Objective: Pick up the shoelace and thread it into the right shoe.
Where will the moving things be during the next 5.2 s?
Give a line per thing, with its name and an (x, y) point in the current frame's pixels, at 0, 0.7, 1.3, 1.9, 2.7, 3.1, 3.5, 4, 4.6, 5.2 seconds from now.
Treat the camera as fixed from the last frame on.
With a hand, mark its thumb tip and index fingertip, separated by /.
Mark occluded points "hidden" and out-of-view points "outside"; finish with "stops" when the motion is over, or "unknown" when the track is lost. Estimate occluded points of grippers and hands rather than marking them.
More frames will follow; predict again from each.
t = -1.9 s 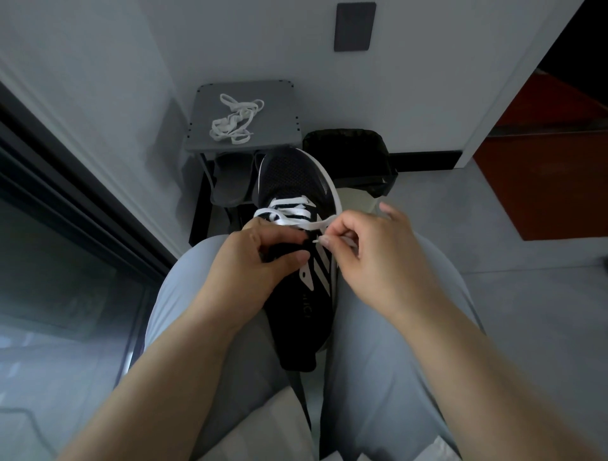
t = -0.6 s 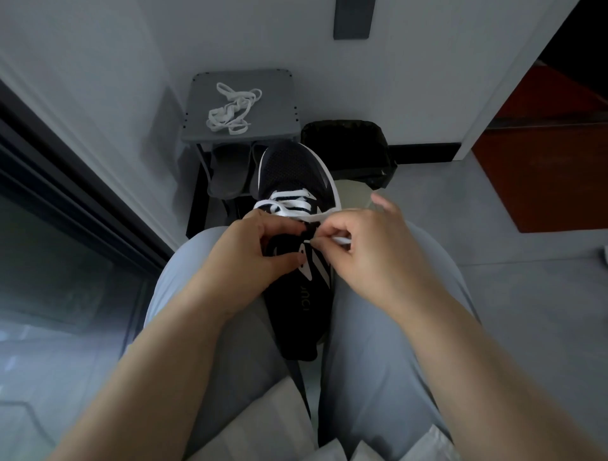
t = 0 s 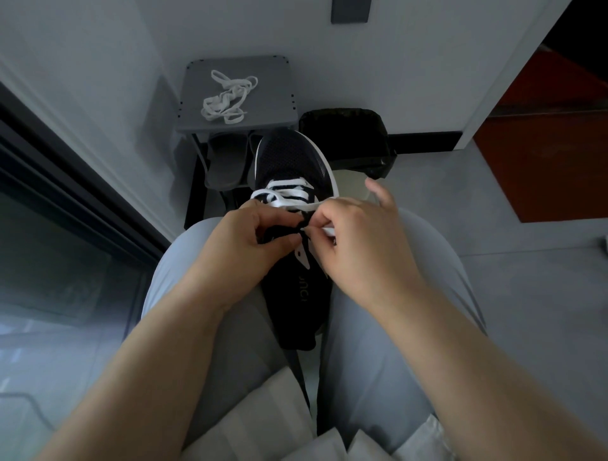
white shoelace: (290, 198) (288, 197) (282, 207) (273, 208) (284, 202) (295, 200) (284, 205) (279, 206) (274, 210) (277, 205)
left hand: (298, 234)/(305, 214) (297, 232)/(300, 225) (265, 247)/(266, 250) (73, 208)/(55, 209) (118, 244)/(115, 259) (295, 228)/(291, 203) (167, 182)/(177, 193) (259, 206)/(241, 185) (112, 233)/(114, 259) (259, 215)/(261, 212)
right hand: (310, 225)/(312, 233) (311, 217)/(315, 217) (318, 227)/(330, 223) (347, 160)/(362, 162) (439, 123)/(408, 171) (432, 133)/(382, 189) (362, 169)/(355, 205) (314, 179)/(316, 205) (290, 223)/(298, 203) (270, 245)/(269, 247)

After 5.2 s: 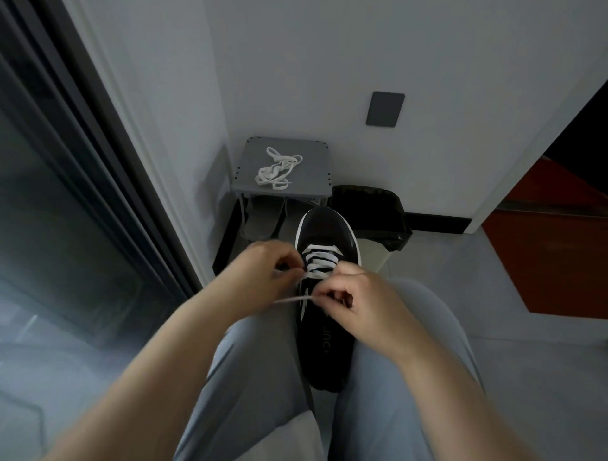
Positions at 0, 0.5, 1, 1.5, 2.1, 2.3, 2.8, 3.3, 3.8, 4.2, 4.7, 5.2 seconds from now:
white shoelace: (320, 265) (320, 271) (318, 269) (310, 268) (315, 267) (313, 272) (270, 272) (304, 272) (311, 266) stops
left hand: (303, 270)/(305, 268) (289, 269)/(280, 279) (304, 269)/(291, 284) (215, 127)/(214, 134) (192, 173)/(193, 187) (218, 214)/(220, 228) (217, 182)/(216, 195) (250, 230)/(259, 214) (296, 277)/(297, 276) (296, 280)/(297, 276) (299, 275)/(301, 276) (303, 277)/(300, 283)
right hand: (312, 297)/(310, 298) (312, 306)/(310, 308) (321, 289)/(319, 295) (303, 236)/(288, 249) (349, 246)/(336, 264) (327, 266)/(318, 268) (269, 287)/(266, 295) (307, 271)/(303, 262) (316, 260)/(324, 289) (308, 281)/(303, 272) (304, 283)/(301, 274) (309, 278)/(299, 277)

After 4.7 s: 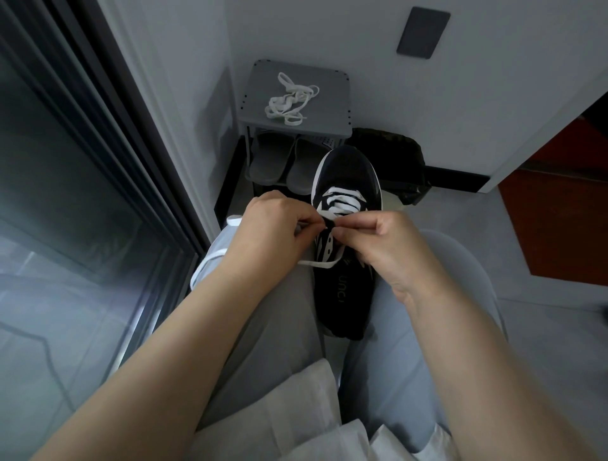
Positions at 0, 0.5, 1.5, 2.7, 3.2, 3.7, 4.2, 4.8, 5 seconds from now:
white shoelace: (337, 208) (339, 207) (340, 205) (352, 220) (348, 214) (385, 219) (387, 263) (379, 218) (359, 219)
black sneaker with white stripes: (344, 241) (343, 242) (348, 242) (353, 245) (351, 245) (369, 252) (354, 247) (359, 248) (352, 242)
left hand: (322, 220)/(323, 222) (328, 223)/(322, 230) (316, 224)/(324, 222) (334, 227)/(332, 180) (340, 225)/(343, 194) (414, 220)/(416, 223) (367, 246)/(375, 228) (388, 214)/(402, 206) (358, 249)/(337, 172)
right hand: (327, 230)/(326, 220) (333, 224)/(324, 223) (327, 226)/(330, 224) (436, 168)/(437, 183) (362, 213)/(369, 226) (386, 211)/(370, 212) (504, 153)/(475, 186) (355, 214)/(355, 234) (406, 183)/(392, 220)

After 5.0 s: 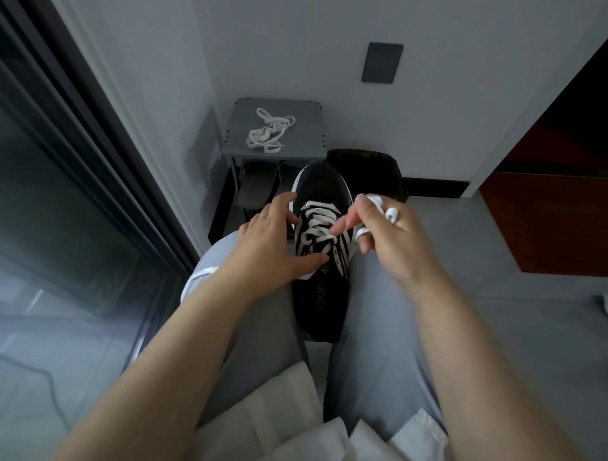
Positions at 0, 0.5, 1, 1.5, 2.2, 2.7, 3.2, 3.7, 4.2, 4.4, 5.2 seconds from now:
white shoelace: (319, 228) (323, 233) (320, 231) (320, 227) (333, 226) (323, 224) (324, 226) (322, 224) (318, 231) (318, 233) (322, 229)
left hand: (326, 255)/(302, 190) (317, 247)/(301, 204) (250, 179)/(252, 163) (381, 261)/(376, 253) (353, 246)/(356, 256) (339, 240)/(339, 220) (321, 251)/(325, 240) (325, 246)/(329, 235) (292, 240)/(296, 245) (257, 217)/(258, 226) (315, 231)/(298, 230)
right hand: (356, 193)/(345, 226) (398, 184)/(377, 219) (411, 181)/(383, 204) (417, 160)/(408, 195) (387, 170)/(368, 192) (331, 222)/(330, 229) (340, 240)/(334, 242) (335, 238)/(339, 244) (313, 275)/(347, 270) (337, 217)/(369, 233) (353, 224)/(344, 220)

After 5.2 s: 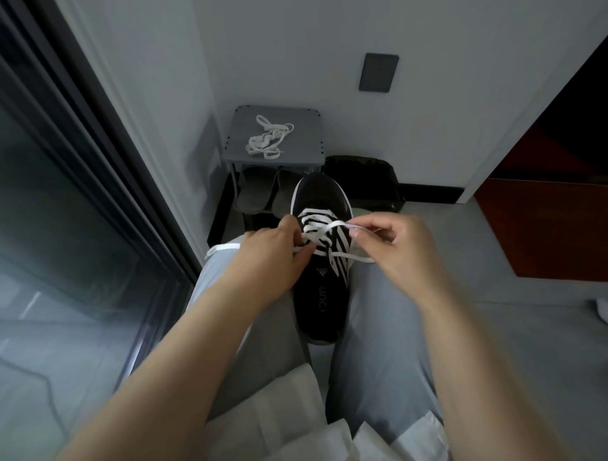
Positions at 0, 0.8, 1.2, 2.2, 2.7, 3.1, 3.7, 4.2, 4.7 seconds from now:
white shoelace: (320, 233) (313, 236) (314, 236) (299, 218) (311, 231) (306, 236) (307, 262) (312, 226) (313, 232)
left hand: (313, 235)/(297, 233) (275, 232)/(260, 220) (303, 261)/(294, 279) (297, 133)/(302, 155) (215, 176)/(215, 178) (300, 205)/(294, 214) (331, 227)/(333, 226) (308, 246)/(317, 237) (296, 251)/(296, 245)
right hand: (351, 228)/(342, 225) (321, 256)/(324, 237) (306, 257)/(305, 251) (280, 234)/(282, 258) (356, 206)/(336, 214) (308, 227)/(315, 237) (300, 236)/(294, 244) (302, 242)/(306, 242) (297, 254)/(301, 255)

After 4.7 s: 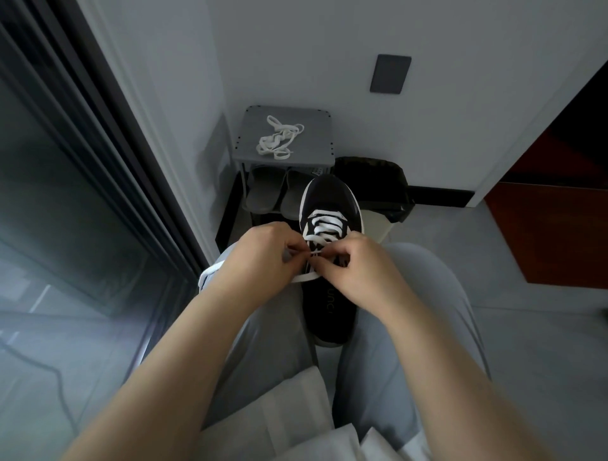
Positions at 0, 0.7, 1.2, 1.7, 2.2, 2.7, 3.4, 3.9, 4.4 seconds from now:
left hand: (307, 252)/(307, 246) (300, 248)/(303, 255) (310, 250)/(307, 253) (309, 244)/(306, 253) (316, 244)/(312, 250) (332, 253)/(323, 212) (306, 237)/(309, 223) (310, 226)/(309, 224) (302, 239)/(304, 237)
right hand: (309, 255)/(313, 256) (316, 252)/(309, 254) (318, 246)/(314, 258) (312, 245)/(313, 259) (320, 253)/(316, 254) (420, 189)/(426, 197) (442, 175)/(436, 208) (343, 236)/(349, 241) (367, 218)/(373, 218)

